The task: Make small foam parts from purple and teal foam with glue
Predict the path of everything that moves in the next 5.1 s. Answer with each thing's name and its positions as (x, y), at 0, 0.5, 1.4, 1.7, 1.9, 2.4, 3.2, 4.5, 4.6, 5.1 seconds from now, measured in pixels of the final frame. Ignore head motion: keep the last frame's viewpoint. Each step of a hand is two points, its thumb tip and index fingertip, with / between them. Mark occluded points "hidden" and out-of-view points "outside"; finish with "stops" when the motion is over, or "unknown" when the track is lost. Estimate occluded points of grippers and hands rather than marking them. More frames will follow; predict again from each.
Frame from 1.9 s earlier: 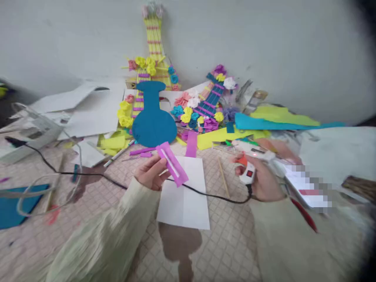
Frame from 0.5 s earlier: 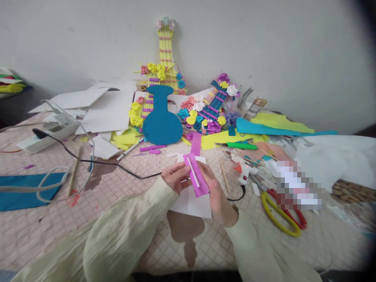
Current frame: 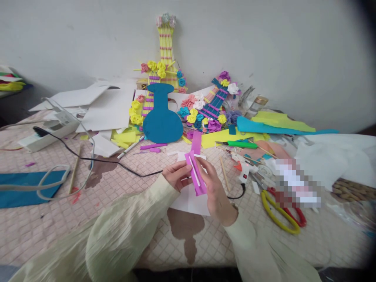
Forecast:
left hand: (194, 166)/(194, 162) (196, 169)/(194, 165) (196, 170)/(195, 166) (194, 167)/(191, 164) (193, 166)/(190, 162) (192, 166)/(190, 161) (194, 166)/(191, 163) (198, 172)/(198, 167) stops
right hand: (210, 186)/(192, 160) (202, 173)/(200, 174) (199, 177)/(197, 179) (202, 180)/(199, 176) (206, 180)/(204, 172) (200, 180)/(198, 181) (197, 191)/(194, 171) (200, 185)/(195, 163) (200, 185)/(195, 164) (204, 188)/(198, 161)

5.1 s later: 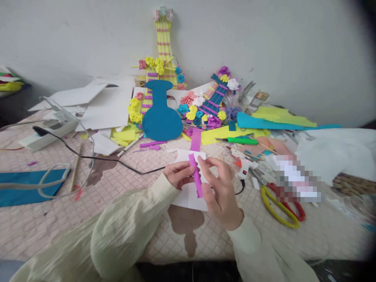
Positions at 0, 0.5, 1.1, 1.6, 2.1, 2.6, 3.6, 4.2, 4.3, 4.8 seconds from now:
purple foam strip with white core: (196, 175) (197, 176) (195, 173) (193, 170) (191, 166) (198, 176) (195, 173) (200, 184) (199, 183) (195, 173)
left hand: (197, 169)/(198, 164) (199, 169)/(198, 164) (197, 167)/(197, 163) (193, 162)/(192, 160) (190, 160)/(189, 157) (198, 170)/(199, 164) (194, 165)/(194, 162) (200, 176)/(202, 171) (199, 174)/(201, 170) (195, 166)/(195, 162)
right hand: (203, 184)/(197, 157) (206, 178)/(196, 158) (203, 181)/(193, 160) (205, 188)/(193, 166) (210, 195)/(194, 173) (215, 186)/(200, 163) (215, 203)/(197, 185) (209, 184)/(199, 165) (208, 185)/(197, 167) (212, 199)/(197, 186)

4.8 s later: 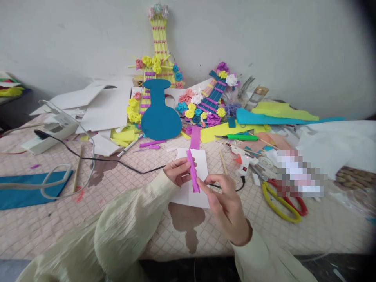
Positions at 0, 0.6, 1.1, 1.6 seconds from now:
purple foam strip with white core: (193, 171) (192, 166) (191, 161) (190, 164)
right hand: (211, 196)/(195, 184) (193, 170)/(189, 159) (193, 175)/(190, 165) (243, 159)/(249, 173)

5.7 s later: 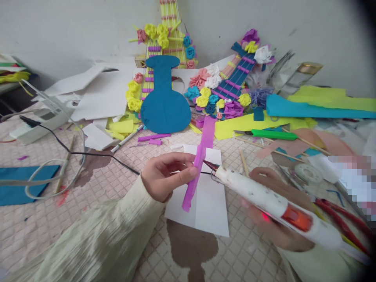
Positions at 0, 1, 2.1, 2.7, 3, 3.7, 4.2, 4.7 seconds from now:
purple foam strip with white core: (194, 179) (192, 174) (189, 167) (188, 165) (184, 161) (194, 167) (201, 176) (197, 173)
white hot glue gun: hidden (264, 209) (259, 214) (256, 218) (251, 214) (293, 163) (298, 169) (290, 166)
wooden stick: (244, 163) (244, 163) (244, 163) (244, 163) (244, 163) (244, 163) (244, 163) (264, 188)
left hand: (198, 172)/(197, 163) (195, 166)/(194, 158) (189, 160)/(188, 151) (188, 156)/(186, 149) (185, 153)/(183, 145) (193, 161)/(189, 151) (200, 170)/(196, 158) (196, 168)/(192, 156)

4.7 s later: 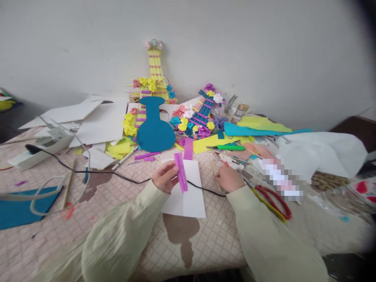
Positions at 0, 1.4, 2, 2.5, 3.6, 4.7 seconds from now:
wooden stick: (216, 176) (188, 178) (186, 178) (186, 179) hidden (213, 213)
right hand: (217, 175)/(219, 178) (189, 182)/(183, 172) (191, 182)/(183, 171) (189, 183)/(181, 171) (189, 186)/(179, 174) (206, 174)/(207, 174)

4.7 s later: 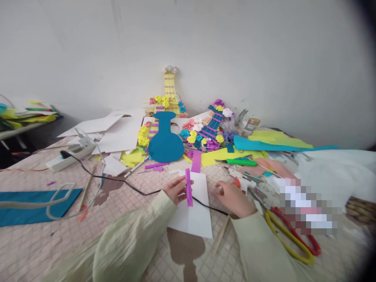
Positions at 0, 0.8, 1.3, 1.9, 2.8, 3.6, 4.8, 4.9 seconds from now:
purple foam strip with white core: (189, 187) (192, 195) (188, 188) (195, 195) (194, 184) (196, 179) stops
wooden stick: (222, 233) (229, 239) (222, 195) hidden hidden hidden hidden hidden
left hand: (189, 179)/(188, 177) (193, 187)/(192, 186) (189, 181)/(186, 180) (195, 187)/(194, 187) (198, 193)/(196, 193) (196, 189)/(196, 191) (191, 185)/(183, 175) (190, 185)/(184, 178)
right hand: (214, 188)/(216, 188) (223, 240)/(235, 262) (209, 174)/(219, 182) (195, 183)/(195, 185) (197, 181)/(196, 187) (198, 179)/(196, 185) (199, 180)/(194, 182) (198, 181)/(193, 184)

